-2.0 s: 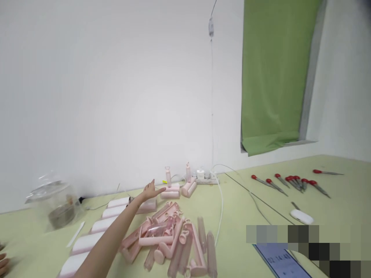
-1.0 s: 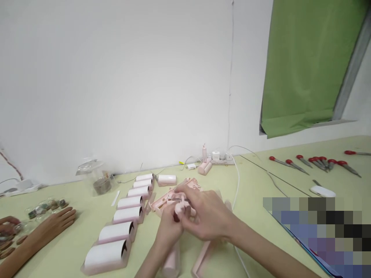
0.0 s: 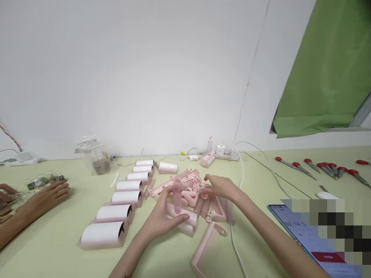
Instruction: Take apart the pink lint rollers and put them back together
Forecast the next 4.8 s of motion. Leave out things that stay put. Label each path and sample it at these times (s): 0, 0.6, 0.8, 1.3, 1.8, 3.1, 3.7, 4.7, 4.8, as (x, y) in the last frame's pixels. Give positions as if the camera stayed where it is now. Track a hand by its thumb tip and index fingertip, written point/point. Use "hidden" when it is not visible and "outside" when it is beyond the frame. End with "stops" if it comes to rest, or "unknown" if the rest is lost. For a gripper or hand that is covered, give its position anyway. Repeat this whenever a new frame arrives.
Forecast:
white lint paper roll: (184, 224) (180, 220) (174, 223) (159, 232) (167, 229) (148, 210) (150, 207) (160, 206) (163, 200)
pink lint roller frame: (183, 214) (176, 209) (173, 184) (169, 231) (173, 217) (156, 203) (159, 204) (166, 193) (169, 187)
translucent pink roller cover: (184, 229) (180, 227) (180, 220) stops
translucent pink handle tube: (177, 198) (185, 194) (208, 175) (192, 220) (198, 197) (210, 167) (217, 187) (223, 195) (223, 195)
thin metal prying tool: hidden (184, 203) (187, 203) (192, 202) (198, 202) hidden (176, 194) (177, 206) (180, 199)
left hand: (184, 216)/(177, 188) (180, 225)/(162, 187) (165, 212)/(157, 185) (171, 204)/(178, 220) (174, 213)/(171, 207) (150, 192)/(154, 196) (157, 195)/(152, 189) (169, 205)/(164, 189) (171, 198)/(167, 187)
right hand: (203, 191)/(206, 185) (180, 201)/(181, 198) (199, 178)/(195, 171) (175, 227)/(183, 225) (180, 199)/(183, 210) (201, 168)/(205, 172) (177, 202)/(177, 210) (173, 207)/(173, 203) (177, 199)/(177, 194)

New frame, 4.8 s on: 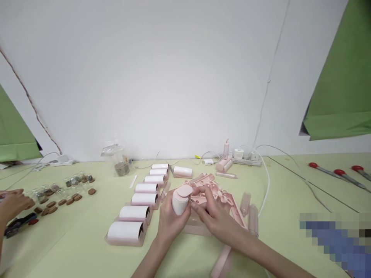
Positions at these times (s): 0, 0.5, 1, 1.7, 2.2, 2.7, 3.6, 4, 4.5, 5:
white lint paper roll: (180, 204) (201, 187) (218, 178) (224, 183) (207, 181) (170, 201) (182, 217) (184, 219) (187, 211) (165, 189)
pink lint roller frame: (185, 192) (209, 190) (222, 180) (228, 186) (223, 190) (224, 175) (224, 196) stops
thin metal prying tool: (197, 205) (215, 177) (222, 172) (229, 167) (229, 168) (223, 182) (207, 218) (209, 224) (221, 198) hidden
round pink roller end plug: hidden hidden hidden hidden hidden hidden (188, 210) (190, 212) (179, 225) (166, 241)
left hand: (188, 202)/(183, 191) (208, 178)/(200, 174) (223, 167)/(218, 168) (233, 176)/(223, 171) (208, 170)/(204, 172) (176, 199)/(170, 191) (185, 221)/(184, 203) (184, 223)/(186, 206) (191, 219)/(186, 198) (170, 185)/(163, 179)
right hand: (194, 204)/(194, 199) (210, 175)/(206, 166) (224, 163)/(219, 162) (228, 170)/(226, 176) (226, 171)/(223, 175) (221, 182)/(220, 183) (213, 219)/(208, 220) (214, 225)/(212, 233) (226, 200)/(222, 202) (182, 226)/(183, 230)

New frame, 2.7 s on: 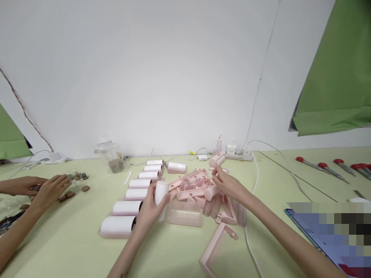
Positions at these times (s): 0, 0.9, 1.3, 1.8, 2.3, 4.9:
white lint paper roll: (161, 195) (173, 210) (175, 212) (178, 204) (157, 183) (199, 158)
pink lint roller frame: (216, 170) (215, 189) stops
thin metal prying tool: (214, 176) (197, 210) (199, 215) (210, 190) hidden hidden
round pink roller end plug: hidden (179, 203) (181, 205) (170, 217) (156, 232) hidden
left hand: (168, 193)/(163, 185) (176, 214)/(176, 197) (175, 216)/(178, 199) (182, 211)/(178, 192) (162, 180)/(156, 175) (202, 158)/(198, 153)
right hand: (212, 177)/(211, 177) (203, 211)/(198, 212) (204, 217)/(202, 224) (215, 193)/(211, 195) (173, 218)/(173, 222) unknown

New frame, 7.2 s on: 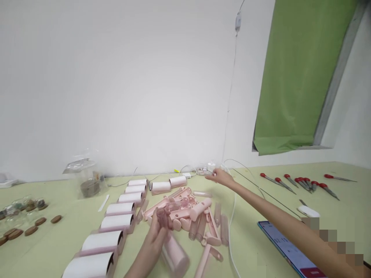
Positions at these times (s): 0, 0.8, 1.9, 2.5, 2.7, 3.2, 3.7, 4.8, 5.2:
white lint paper roll: hidden (173, 250) (161, 262) (156, 243) (154, 232) (159, 238) (160, 241) (189, 220) (163, 208)
pink lint roller frame: (173, 251) (168, 240) (173, 257) (167, 238) (161, 216) (167, 222) (168, 225) (202, 212) (217, 202)
translucent pink roller cover: (178, 261) (175, 256) (174, 244) stops
translucent pink handle tube: (162, 219) (173, 221) (217, 222) (222, 204) (229, 204) stops
pink handle cap with loop: (209, 175) (216, 195) stops
thin metal prying tool: (210, 175) hidden (238, 209) (219, 199) (212, 207) (184, 241) (184, 243) (209, 200) (225, 186)
left hand: (171, 221)/(170, 216) (169, 257)/(160, 213) (174, 242)/(174, 233) (165, 223)/(159, 214) (164, 227)/(159, 212) (164, 237)/(164, 218) (165, 238)/(164, 219) (207, 222)/(197, 207) (173, 192)/(166, 193)
right hand: (205, 175)/(212, 179) (173, 233)/(174, 220) (214, 199)/(215, 208) (221, 202)/(219, 196) (206, 211)/(201, 213) (185, 243)/(180, 246) (184, 244)/(186, 258) (200, 211)/(202, 211) (217, 185)/(222, 189)

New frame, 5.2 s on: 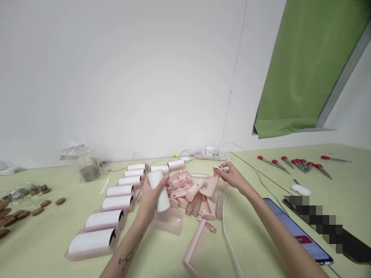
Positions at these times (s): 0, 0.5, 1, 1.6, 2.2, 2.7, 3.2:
white lint paper roll: (159, 191) (149, 207) (153, 212) (154, 214) (154, 218) (163, 200) (166, 198)
thin metal prying tool: (221, 169) (202, 181) (177, 219) (177, 221) (182, 219) (201, 172) hidden
round pink roller end plug: hidden (154, 199) (158, 204) (159, 206) (162, 208) hidden hidden
left hand: (169, 176)/(161, 177) (155, 207)/(151, 197) (157, 214)/(156, 197) (158, 216)/(156, 200) (156, 222)/(158, 203) (166, 208)/(166, 191) (174, 203)/(172, 189)
right hand: (213, 168)/(218, 172) (198, 184)/(196, 182) (179, 223)/(172, 225) (179, 225)/(178, 236) (185, 219)/(197, 234) (193, 177)/(193, 179) (170, 193)/(176, 205)

